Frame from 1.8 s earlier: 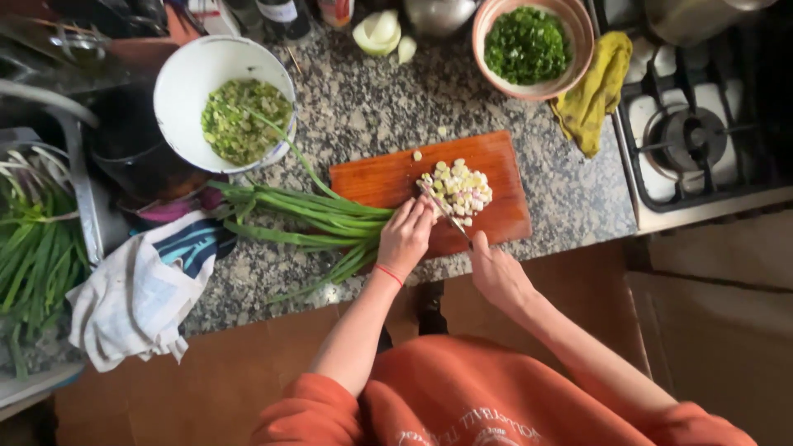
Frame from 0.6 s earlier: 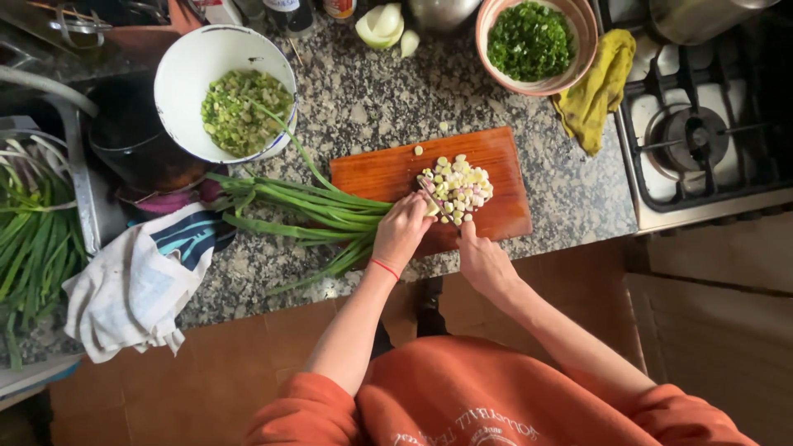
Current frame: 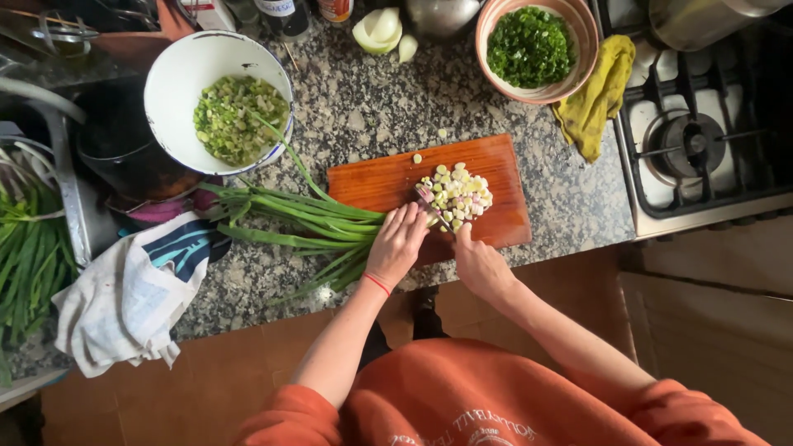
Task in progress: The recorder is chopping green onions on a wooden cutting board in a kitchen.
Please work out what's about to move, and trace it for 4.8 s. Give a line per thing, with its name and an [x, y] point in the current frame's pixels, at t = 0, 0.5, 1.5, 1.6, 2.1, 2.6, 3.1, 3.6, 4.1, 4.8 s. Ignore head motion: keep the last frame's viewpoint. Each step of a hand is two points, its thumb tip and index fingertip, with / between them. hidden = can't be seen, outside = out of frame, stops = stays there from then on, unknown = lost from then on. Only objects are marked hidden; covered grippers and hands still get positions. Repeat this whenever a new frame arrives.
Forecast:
black-handled knife: [449, 224] [457, 243] [440, 216] [442, 218] [444, 226] [458, 233] [465, 236] [445, 227] [454, 237] [436, 223]
right hand: [458, 248]/[469, 231] [471, 263]/[477, 259] [450, 236]/[460, 229] [453, 233]/[464, 228] [452, 245]/[463, 233] [470, 258]/[479, 254] [477, 258]/[488, 254] [452, 247]/[464, 243] [466, 261]/[475, 256] [444, 244]/[452, 238]

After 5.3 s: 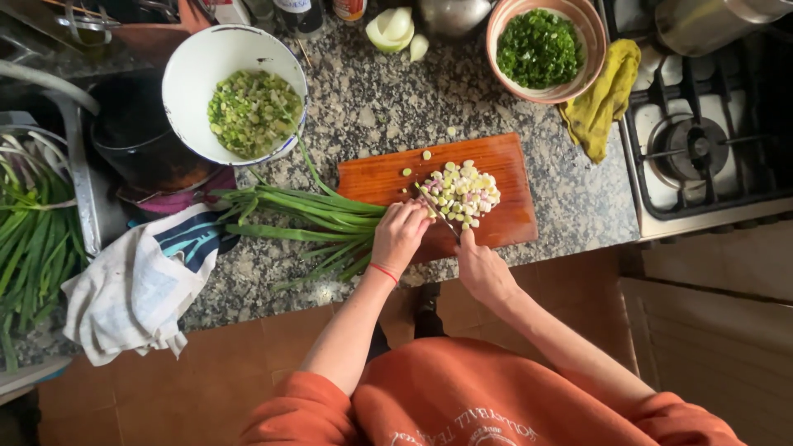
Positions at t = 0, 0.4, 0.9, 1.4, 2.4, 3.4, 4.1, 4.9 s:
black-handled knife: [450, 225] [444, 222] [449, 226] [454, 242] [448, 231] [443, 229] [451, 236] [444, 226]
bunch of green onions: [321, 219] [320, 218] [320, 219] [321, 223] [316, 219] [315, 222] [302, 235] [314, 222]
left hand: [429, 220]/[424, 212] [430, 219]/[425, 211] [429, 219]/[423, 213] [431, 219]/[424, 212] [421, 233]/[417, 211] [421, 229]/[419, 214] [405, 241]/[404, 222] [417, 224]/[417, 205]
right hand: [458, 249]/[468, 244] [460, 247]/[464, 239] [458, 249]/[468, 245] [471, 261]/[475, 251] [454, 251]/[466, 246] [449, 249]/[460, 246] [460, 256]/[472, 254] [451, 247]/[464, 241]

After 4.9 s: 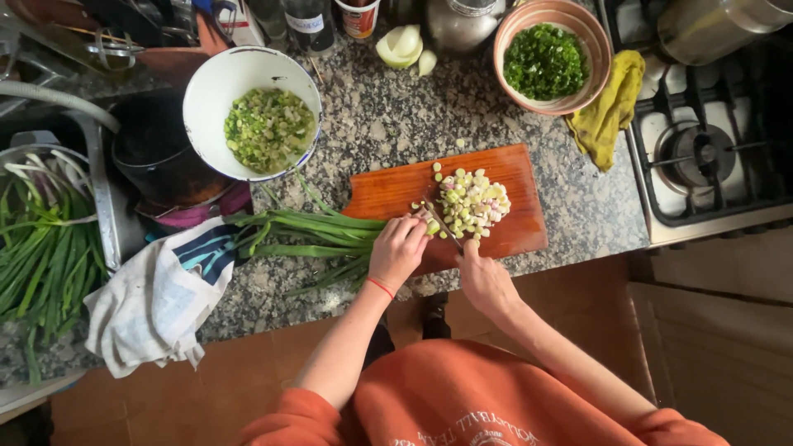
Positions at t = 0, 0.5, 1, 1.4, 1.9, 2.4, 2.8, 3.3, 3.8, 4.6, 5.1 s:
right hand: [459, 258]/[472, 252] [457, 256]/[459, 244] [471, 272]/[481, 268] [451, 254]/[462, 247] [465, 251]/[476, 236] [454, 249]/[464, 246] [475, 271]/[481, 264] [452, 253]/[462, 250] [461, 262]/[473, 252] [454, 255]/[464, 250] [464, 263]/[470, 256]

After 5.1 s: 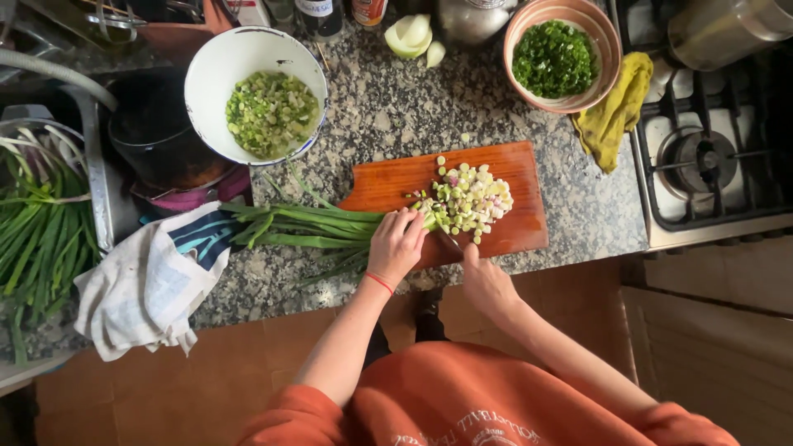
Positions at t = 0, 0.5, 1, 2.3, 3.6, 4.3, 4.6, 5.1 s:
black-handled knife: [455, 243] [449, 236] [451, 245] [449, 240] [499, 196] [542, 201] [542, 201] [504, 199]
right hand: [467, 263]/[473, 256] [456, 256]/[466, 252] [465, 265]/[470, 257] [454, 259]/[465, 257] [516, 218]/[521, 189] [489, 250]/[492, 208] [445, 281]/[441, 225] [526, 222]/[536, 194]

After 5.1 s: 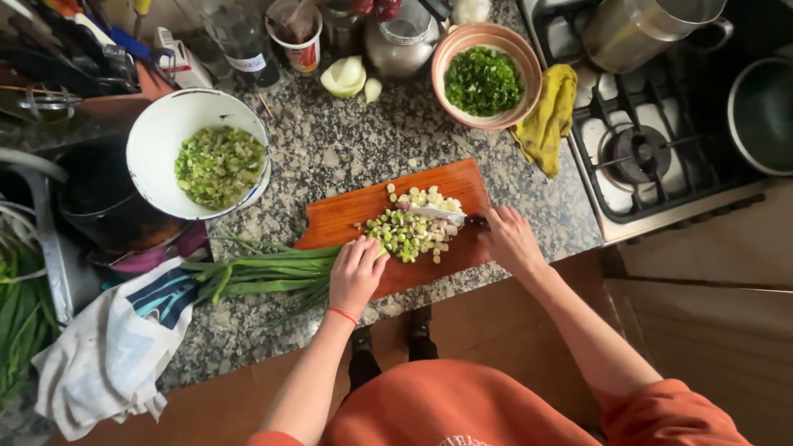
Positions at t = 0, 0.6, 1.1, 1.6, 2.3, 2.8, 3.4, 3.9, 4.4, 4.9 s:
black-handled knife: [457, 217] [413, 255] [402, 259] [404, 249] [371, 238] [388, 232] [400, 261] [400, 257] [402, 259] [391, 257]
left hand: [385, 254]/[377, 244] [387, 258]/[378, 244] [387, 257]/[373, 245] [388, 262]/[372, 247] [387, 269]/[367, 245] [370, 264]/[372, 244] [372, 257]/[357, 235] stops
right hand: [482, 236]/[487, 209] [425, 275]/[434, 261] [415, 280]/[421, 267] [414, 272]/[425, 266] [382, 254]/[387, 246] [394, 256]/[402, 240] [409, 276]/[421, 275] [409, 274]/[420, 270] [414, 273]/[425, 270] [401, 269]/[414, 267]

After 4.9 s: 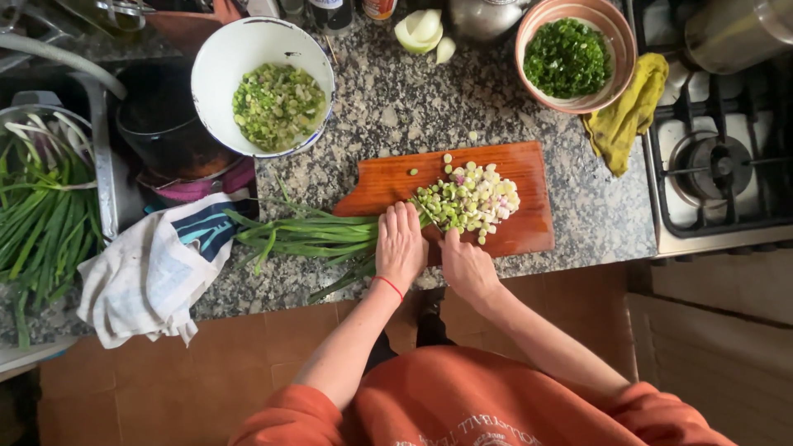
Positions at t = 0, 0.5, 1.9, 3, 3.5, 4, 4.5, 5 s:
black-handled knife: [437, 232] [449, 239] [439, 234] [438, 236] [445, 246] [441, 238] [447, 245] [440, 239]
right hand: [445, 245]/[458, 245] [455, 256]/[468, 255] [443, 251]/[455, 250] [444, 256]/[456, 253] [452, 262]/[464, 259] [446, 256]/[458, 254] [455, 267]/[467, 264] [443, 257]/[455, 255]

